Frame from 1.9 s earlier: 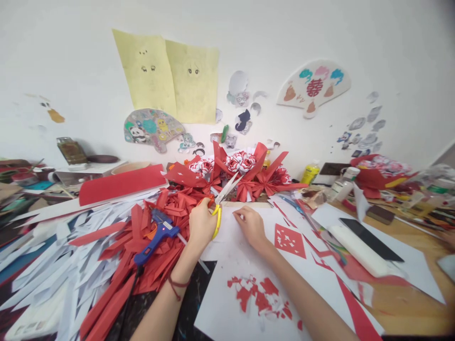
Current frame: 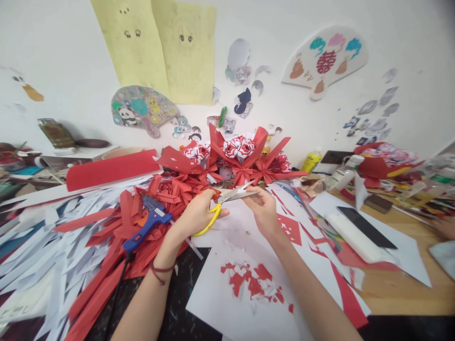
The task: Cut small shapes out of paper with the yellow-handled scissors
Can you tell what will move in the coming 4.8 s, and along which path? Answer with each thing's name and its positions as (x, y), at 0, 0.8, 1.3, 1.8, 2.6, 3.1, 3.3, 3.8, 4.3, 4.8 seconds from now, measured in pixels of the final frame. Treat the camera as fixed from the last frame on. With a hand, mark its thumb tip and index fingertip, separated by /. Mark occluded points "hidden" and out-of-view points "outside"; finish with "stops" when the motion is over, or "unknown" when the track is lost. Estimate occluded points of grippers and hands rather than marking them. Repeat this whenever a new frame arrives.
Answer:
yellow-handled scissors: (221, 200) (229, 199) (234, 203) (221, 191) (215, 189) (219, 192) (217, 193) (218, 200) (220, 201) (223, 201)
small white paper piece: (242, 191) (244, 189) (247, 192) (235, 198) (229, 198) (231, 199) (239, 195) (244, 193) (243, 191) (244, 189)
left hand: (225, 210)/(220, 200) (235, 207)/(226, 206) (242, 209)/(229, 215) (230, 198)/(226, 199) (227, 197)/(222, 195) (228, 199)/(224, 198) (228, 204)/(221, 195) (223, 211)/(217, 203) (225, 211)/(217, 203) (230, 209)/(222, 205)
right hand: (243, 197)/(246, 193) (248, 193)/(248, 192) (248, 195)/(252, 195) (239, 198)/(239, 203) (234, 202)/(233, 200) (233, 203)/(234, 202) (239, 198)/(240, 198) (244, 199)/(245, 197) (243, 200)/(244, 197) (245, 198)/(246, 192)

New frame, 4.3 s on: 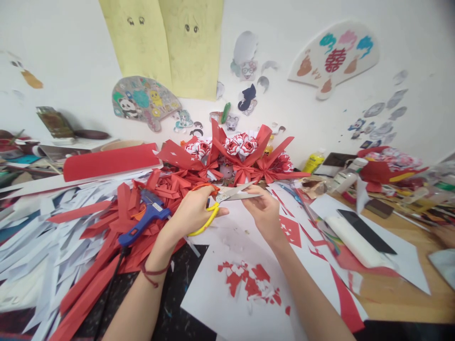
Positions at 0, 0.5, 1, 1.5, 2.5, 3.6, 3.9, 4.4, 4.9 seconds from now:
yellow-handled scissors: (220, 198) (223, 198) (233, 200) (227, 193) (222, 193) (215, 189) (231, 199) (235, 202) (236, 202)
small white paper piece: (244, 189) (245, 187) (249, 187) (240, 192) (234, 193) (232, 201) (251, 189) (254, 186) (253, 186)
left hand: (225, 209)/(217, 200) (230, 207)/(221, 202) (241, 207)/(229, 210) (237, 200)/(229, 204) (236, 202)/(230, 199) (232, 197)/(222, 196) (242, 210)/(232, 203) (245, 210)/(237, 205) (246, 211)/(235, 210)
right hand: (244, 198)/(245, 195) (246, 196)/(247, 190) (250, 193)/(253, 194) (245, 194)/(244, 193) (239, 199)/(239, 199) (234, 206)/(234, 204) (253, 192)/(254, 191) stops

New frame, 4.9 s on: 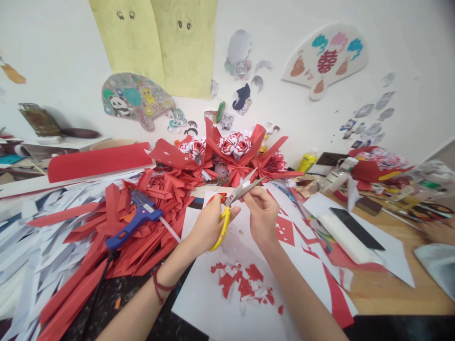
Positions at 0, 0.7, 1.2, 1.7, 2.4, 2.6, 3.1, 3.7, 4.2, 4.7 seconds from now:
yellow-handled scissors: (229, 202) (227, 199) (223, 200) (221, 201) (226, 201) (226, 201) (225, 201) (224, 198) (216, 192) (218, 194)
left hand: (239, 211)/(228, 210) (232, 209)/(221, 207) (229, 207)/(215, 203) (226, 208)/(214, 202) (229, 212)/(219, 208) (229, 211)/(219, 208) (230, 211)/(219, 208) (230, 208)/(217, 207) (224, 199)/(212, 203) (225, 200)/(212, 205)
right hand: (246, 193)/(246, 194) (246, 194)/(246, 194) (246, 197)/(247, 194) (247, 200)/(247, 197) (246, 196)/(247, 196) (248, 194)/(247, 192) (253, 192)/(248, 193) (249, 191)/(246, 192) (250, 214)/(247, 212) (256, 222)/(255, 220)

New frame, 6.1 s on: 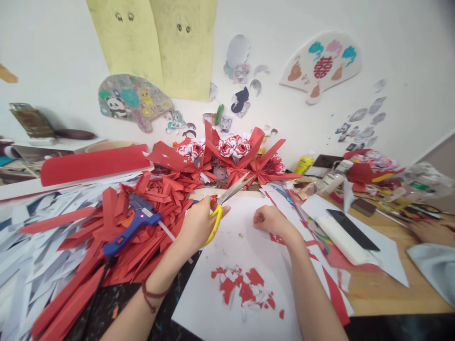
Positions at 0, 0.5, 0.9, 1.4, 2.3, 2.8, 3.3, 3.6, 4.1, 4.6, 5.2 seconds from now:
yellow-handled scissors: (220, 201) (221, 202) (221, 203) (216, 195) (210, 195) (213, 195) (212, 194) (209, 193) (213, 194) (211, 192) (216, 196)
left hand: (228, 207)/(214, 211) (228, 209)/(215, 212) (229, 209)/(216, 212) (229, 209)/(222, 206) stops
right hand: (256, 227)/(255, 224) (258, 226)/(259, 221) (256, 223)/(257, 221) (231, 211)/(231, 208) (231, 211)/(226, 209) (227, 211)/(227, 210) stops

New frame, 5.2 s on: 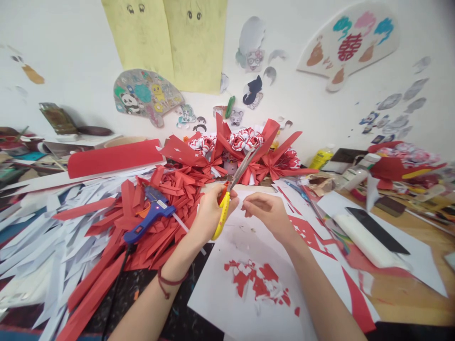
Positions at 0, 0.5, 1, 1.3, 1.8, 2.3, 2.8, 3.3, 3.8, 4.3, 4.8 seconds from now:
yellow-handled scissors: (230, 189) (228, 191) (242, 200) stops
small white paper piece: (242, 200) (254, 191) (269, 182) (265, 183) stops
left hand: (240, 200)/(234, 197) (243, 201)/(234, 195) (249, 209)/(241, 201) stops
right hand: (245, 205)/(244, 206) (258, 193)/(257, 195) (274, 188)/(273, 190) (271, 189)/(271, 190) stops

